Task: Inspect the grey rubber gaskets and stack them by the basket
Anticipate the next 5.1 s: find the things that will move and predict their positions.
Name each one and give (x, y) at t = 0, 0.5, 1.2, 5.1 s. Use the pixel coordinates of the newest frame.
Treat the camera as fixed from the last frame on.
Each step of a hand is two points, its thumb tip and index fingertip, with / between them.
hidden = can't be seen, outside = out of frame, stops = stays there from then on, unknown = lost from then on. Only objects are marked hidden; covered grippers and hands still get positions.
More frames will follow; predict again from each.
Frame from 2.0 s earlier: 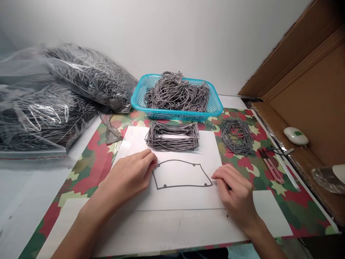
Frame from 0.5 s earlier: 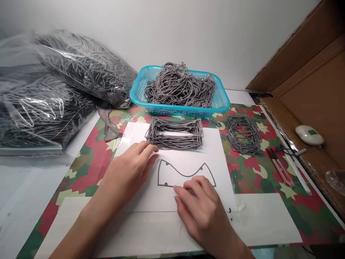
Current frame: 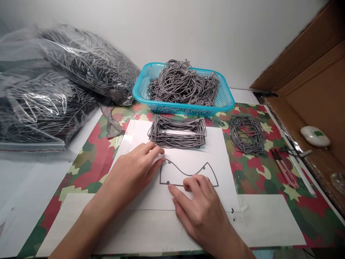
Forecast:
left hand: (161, 159)/(160, 158) (164, 173)/(162, 171) (164, 173)/(161, 172) (161, 156)/(161, 148)
right hand: (178, 198)/(169, 187) (179, 197)/(168, 185) (178, 196)/(168, 185) (259, 156)/(250, 151)

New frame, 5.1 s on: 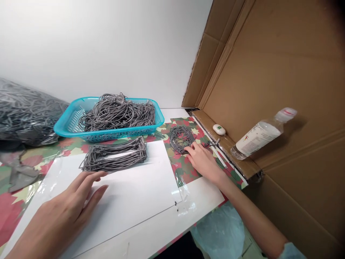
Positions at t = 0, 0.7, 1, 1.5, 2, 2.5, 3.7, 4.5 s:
grey rectangular rubber gasket: hidden (190, 127) (189, 111) (128, 191) (136, 203) (137, 202) (138, 202) (133, 198)
left hand: (100, 186)/(103, 178) (103, 189)/(105, 179) (102, 189)/(104, 179) (96, 185)/(101, 177) (97, 189)/(99, 187) (104, 212)/(104, 216) (104, 210)/(106, 214) (99, 201)/(103, 208)
right hand: (190, 154)/(186, 152) (199, 114)/(199, 116) (205, 86)/(207, 89) (119, 178)/(127, 180) (170, 168)/(168, 167) (169, 183)/(165, 187) (167, 183)/(169, 190) (155, 172)/(157, 176)

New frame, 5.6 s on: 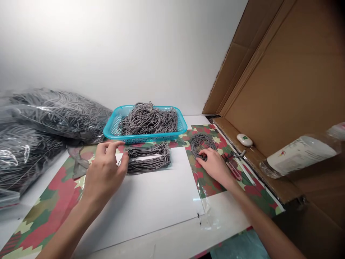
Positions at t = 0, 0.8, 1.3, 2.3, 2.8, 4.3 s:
grey rectangular rubber gasket: hidden (218, 127) (228, 122) (159, 203) (161, 201) (170, 176)
left hand: (127, 152)/(125, 143) (127, 154)/(126, 144) (131, 154)/(132, 147) (150, 180)/(148, 187) (160, 183)/(163, 181) (156, 167)/(153, 175)
right hand: (199, 156)/(199, 157) (227, 113)/(227, 116) (231, 99)/(232, 104) (175, 176)/(170, 175) (176, 176)/(173, 180) (185, 161)/(183, 159)

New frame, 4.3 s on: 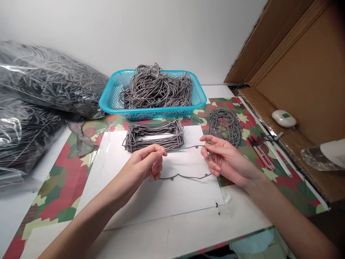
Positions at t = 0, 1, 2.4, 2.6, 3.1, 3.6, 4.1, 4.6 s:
grey rectangular rubber gasket: (183, 163) (182, 163) (179, 165) (170, 175) (168, 169) stops
left hand: (166, 150)/(162, 160) (169, 154)/(166, 164) (168, 163)/(165, 167) (166, 173)/(163, 179) (150, 165)/(149, 163) (141, 165)/(132, 175) (142, 163)/(127, 176) (139, 161)/(119, 178)
right hand: (203, 144)/(201, 141) (200, 151)/(197, 161) (204, 145)/(209, 159) (191, 162)/(199, 170) (199, 151)/(202, 158) (191, 174)/(191, 179) (191, 168)/(214, 175) (198, 154)/(200, 165)

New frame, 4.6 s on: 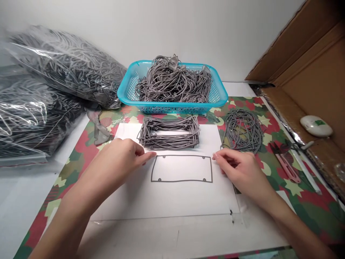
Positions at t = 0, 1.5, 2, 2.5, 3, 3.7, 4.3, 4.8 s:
grey rectangular rubber gasket: (182, 168) (182, 168) (192, 164) (189, 168) (190, 169) (178, 142) hidden hidden
left hand: (152, 155)/(133, 170) (155, 157)/(153, 161) (163, 173)/(159, 175) (163, 165)/(157, 169) (160, 167)/(160, 171) (148, 127)/(141, 128) (144, 116)/(145, 114) (149, 124)/(151, 117)
right hand: (214, 155)/(215, 167) (211, 159)/(208, 163) (221, 165)/(228, 174) (216, 156)/(212, 158) (213, 156)/(212, 161) (217, 128)/(215, 132) (237, 120)/(230, 119) (231, 152)/(225, 155)

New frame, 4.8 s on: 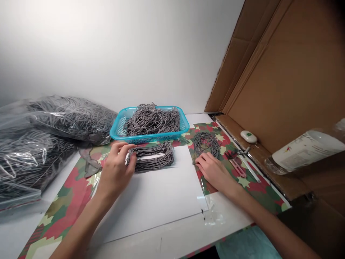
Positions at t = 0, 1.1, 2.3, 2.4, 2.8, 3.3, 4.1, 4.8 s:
grey rectangular rubber gasket: hidden (212, 134) (181, 151) (179, 161) (179, 146) (197, 139) (183, 182) (178, 197)
grey rectangular rubber gasket: hidden hidden (172, 188) (174, 202) (167, 184) (163, 161) (113, 160) (110, 169)
left hand: (134, 152)/(136, 147) (137, 154)/(140, 148) (157, 169)/(162, 157) (167, 181)/(175, 168) (166, 171)/(169, 185) (151, 155)/(155, 163) (106, 160)/(106, 168) (147, 187)/(146, 186)
right hand: (200, 164)/(197, 168) (219, 119)/(213, 112) (196, 116)/(187, 130) (188, 124)/(176, 137) (193, 124)/(183, 114) (219, 126)/(214, 116) (183, 165)/(173, 170) (188, 163)/(186, 165)

